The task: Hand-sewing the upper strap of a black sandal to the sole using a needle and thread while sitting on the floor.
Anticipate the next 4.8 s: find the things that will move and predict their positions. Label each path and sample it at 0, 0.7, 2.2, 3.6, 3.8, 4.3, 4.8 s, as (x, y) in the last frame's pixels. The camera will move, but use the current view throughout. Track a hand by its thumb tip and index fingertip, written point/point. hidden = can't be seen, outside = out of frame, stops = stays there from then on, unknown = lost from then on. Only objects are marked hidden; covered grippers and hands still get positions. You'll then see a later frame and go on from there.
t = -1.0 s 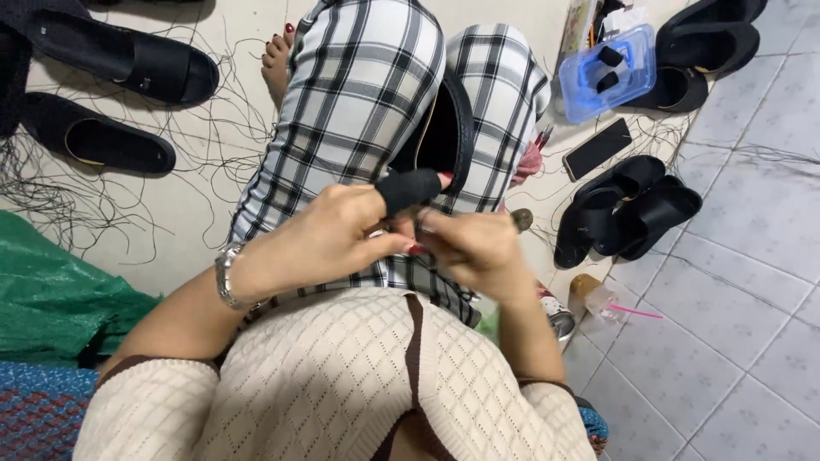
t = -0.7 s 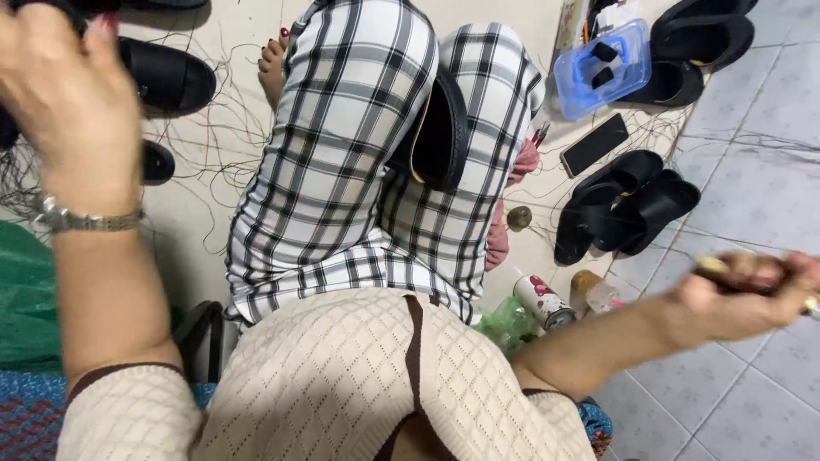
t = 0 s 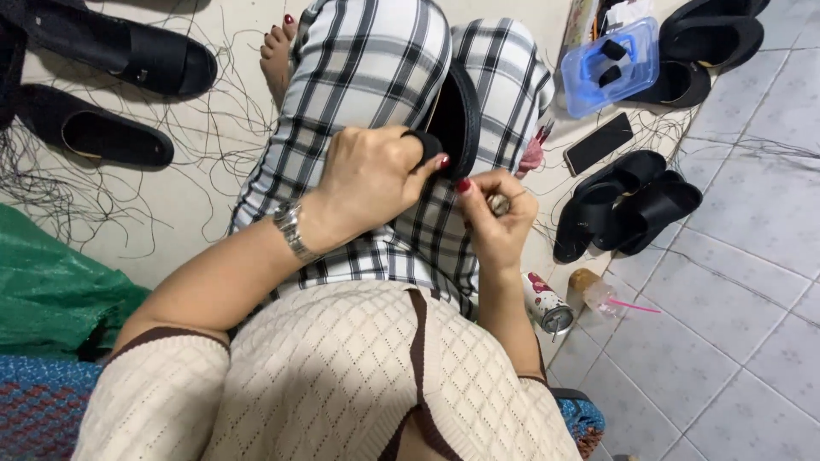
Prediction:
black slide sandal: (452, 122) (463, 122) (468, 79) (439, 112) (442, 109) (441, 109) (451, 93)
wooden-handled sewing awl: (498, 204) (549, 155) (473, 185) (481, 198) (459, 200) (450, 196) (445, 188)
left hand: (443, 160)/(404, 175) (331, 211)/(336, 192) outside (426, 195)/(437, 127) (423, 192)/(420, 145) (421, 193)/(417, 145) (427, 205)/(424, 158)
right hand: (462, 183)/(463, 194) (524, 148)/(543, 125) (460, 173)/(474, 161) (478, 210)/(456, 168) (471, 204)/(447, 174) (462, 201)/(440, 178) (459, 207)/(447, 185)

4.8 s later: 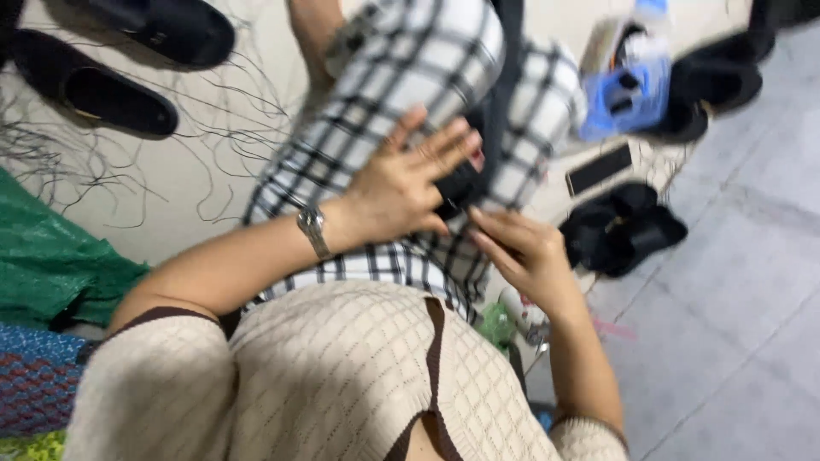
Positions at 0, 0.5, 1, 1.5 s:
black slide sandal: (487, 122) (480, 146) (466, 121) (481, 110)
wooden-handled sewing awl: (471, 219) (498, 266) (520, 261) (544, 256)
left hand: (448, 230)/(452, 184) (286, 128)/(274, 116) (291, 126)/(283, 111) (269, 114)/(270, 102)
right hand: (483, 239)/(474, 216) (494, 208)/(485, 217) (464, 197)/(508, 119) (483, 198)/(527, 106)

